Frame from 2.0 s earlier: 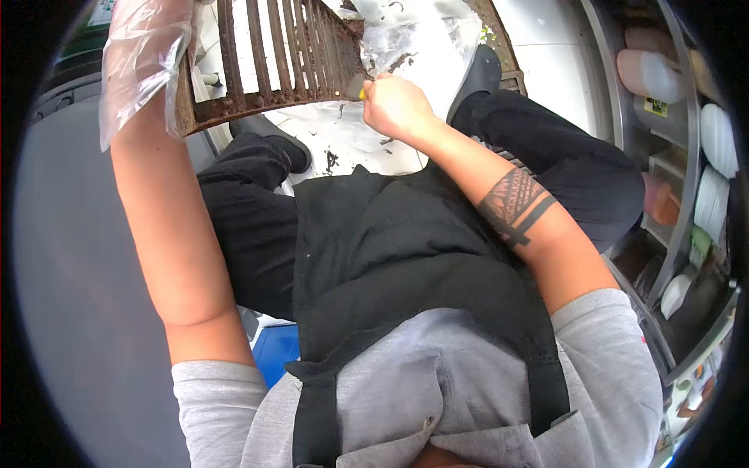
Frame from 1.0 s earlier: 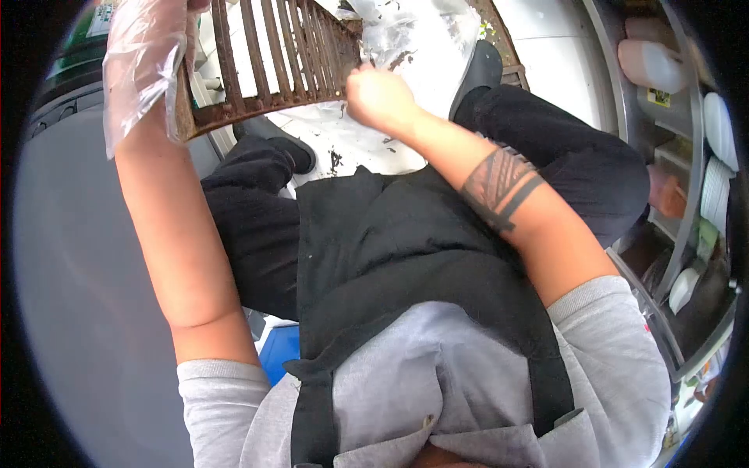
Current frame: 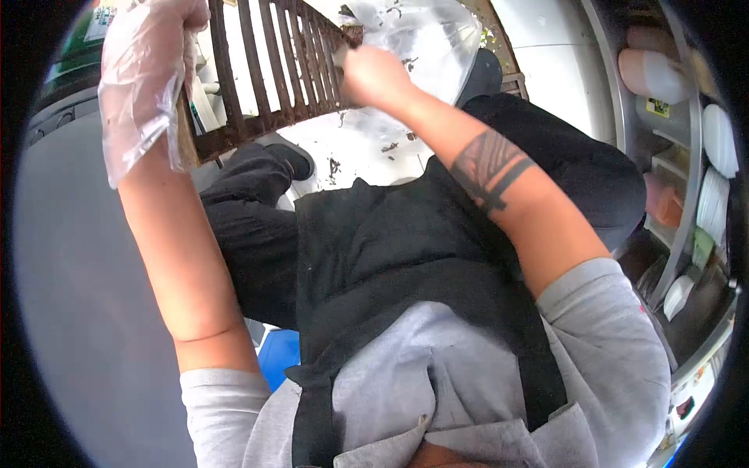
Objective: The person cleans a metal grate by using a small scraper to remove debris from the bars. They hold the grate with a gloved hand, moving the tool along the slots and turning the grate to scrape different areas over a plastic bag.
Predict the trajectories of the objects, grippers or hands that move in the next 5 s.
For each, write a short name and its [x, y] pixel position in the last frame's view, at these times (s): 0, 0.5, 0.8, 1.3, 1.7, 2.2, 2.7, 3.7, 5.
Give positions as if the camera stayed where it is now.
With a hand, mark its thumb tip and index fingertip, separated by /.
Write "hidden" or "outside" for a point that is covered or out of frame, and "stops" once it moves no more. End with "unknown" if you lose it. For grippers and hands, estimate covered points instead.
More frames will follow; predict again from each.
rusty metal grate: [279, 64] [277, 64] [277, 63] [287, 61] [268, 77] [260, 77] [255, 73] [263, 68] [249, 79]
small yellow-handled scraper: [344, 55] [336, 46] [334, 36] [379, 30] [338, 45] [326, 46] [327, 44] [329, 35] [322, 26]
right hand: [355, 83]/[357, 76] [350, 67]/[354, 64] [347, 66]/[350, 63] [373, 37]/[379, 32] [337, 52]/[342, 48] [325, 57]/[331, 54] [326, 52]/[334, 43] [337, 36]/[331, 29] [336, 32]/[330, 29]

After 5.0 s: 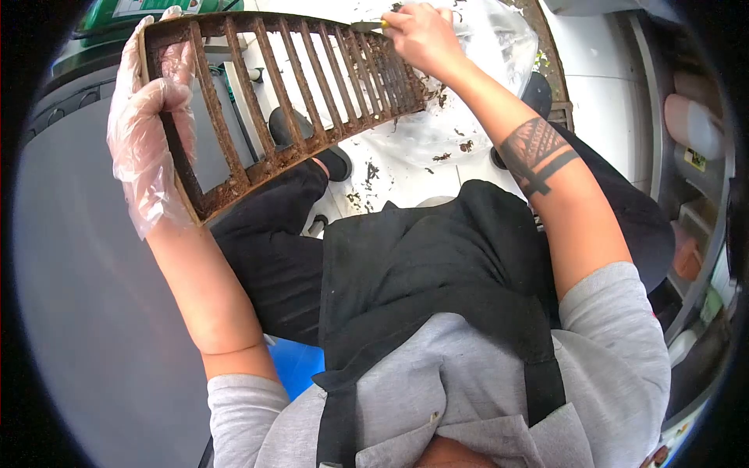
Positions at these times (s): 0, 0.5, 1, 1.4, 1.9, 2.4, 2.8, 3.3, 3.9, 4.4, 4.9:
small yellow-handled scraper: [380, 25] [408, 45] [418, 96] [417, 122] [407, 98] [400, 84] [396, 67] [401, 85] [393, 36] [396, 46] [392, 40]
left hand: [176, 87]/[159, 19] [172, 99]/[158, 28] [172, 89]/[155, 25] [170, 91]/[157, 28] [166, 85]/[154, 25] [166, 74]/[153, 17] [166, 65]/[151, 10] [166, 60]/[153, 6] [175, 54]/[157, 14] [178, 72]/[165, 8] [192, 78]/[174, 19]
right hand: [395, 33]/[389, 28] [415, 55]/[412, 46] [423, 100]/[421, 96] [422, 127]/[421, 122] [412, 102]/[414, 95] [405, 88]/[404, 84] [401, 72]/[399, 69] [404, 84]/[402, 82] [396, 40]/[399, 48] [401, 55]/[400, 45] [395, 52]/[400, 49]

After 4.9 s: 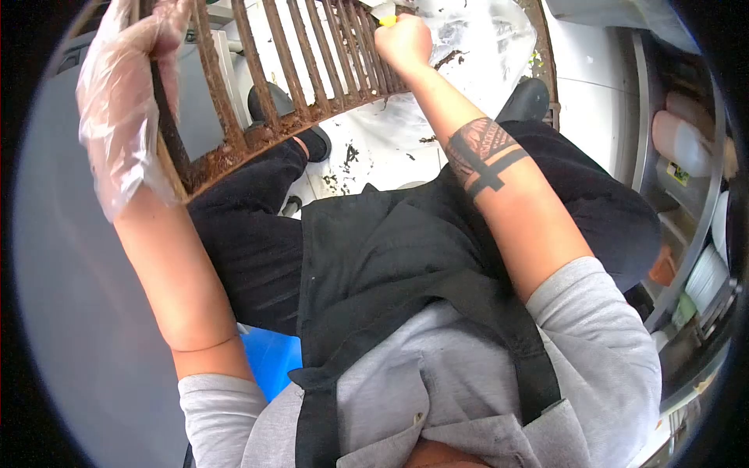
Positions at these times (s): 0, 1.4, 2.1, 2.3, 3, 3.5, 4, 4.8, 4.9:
rusty metal grate: [293, 53] [310, 33] [312, 19] [309, 24] [310, 21] [316, 31] stops
small yellow-handled scraper: [386, 20] [385, 17] [388, 3] outside [391, 9] [398, 3] [407, 47] [414, 80] [413, 80]
left hand: [170, 32]/outside [154, 42]/outside unknown
right hand: [388, 33]/[393, 30] [385, 27]/[395, 22] [411, 7]/[407, 4] [422, 2]/outside [400, 20]/[405, 15] [405, 19]/[409, 14] [417, 49]/[413, 42] [421, 89]/[428, 94] [419, 91]/[425, 93]

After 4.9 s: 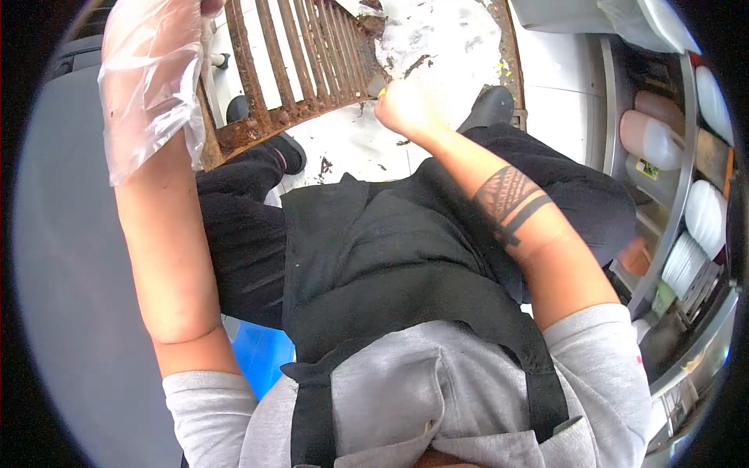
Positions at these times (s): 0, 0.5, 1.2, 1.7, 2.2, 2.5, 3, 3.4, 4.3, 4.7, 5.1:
rusty metal grate: [295, 49] [313, 47] [307, 32] [319, 23] [315, 27] [316, 25] [274, 36] [390, 5] [331, 26] [335, 23] [319, 29]
small yellow-handled scraper: [382, 91] [379, 71] [376, 63] [365, 28] [375, 35] [362, 56] [383, 74] [404, 92] [364, 97] [368, 84] [363, 93]
right hand: [387, 101]/[393, 103] [385, 81]/[390, 84] [378, 71]/[383, 71] [371, 40]/[379, 46] [379, 39]/[382, 45] [380, 58]/[379, 58] [394, 81]/[393, 79] [409, 105]/[403, 91] [369, 100]/[372, 100] [380, 92]/[380, 95] [372, 101]/[371, 102]

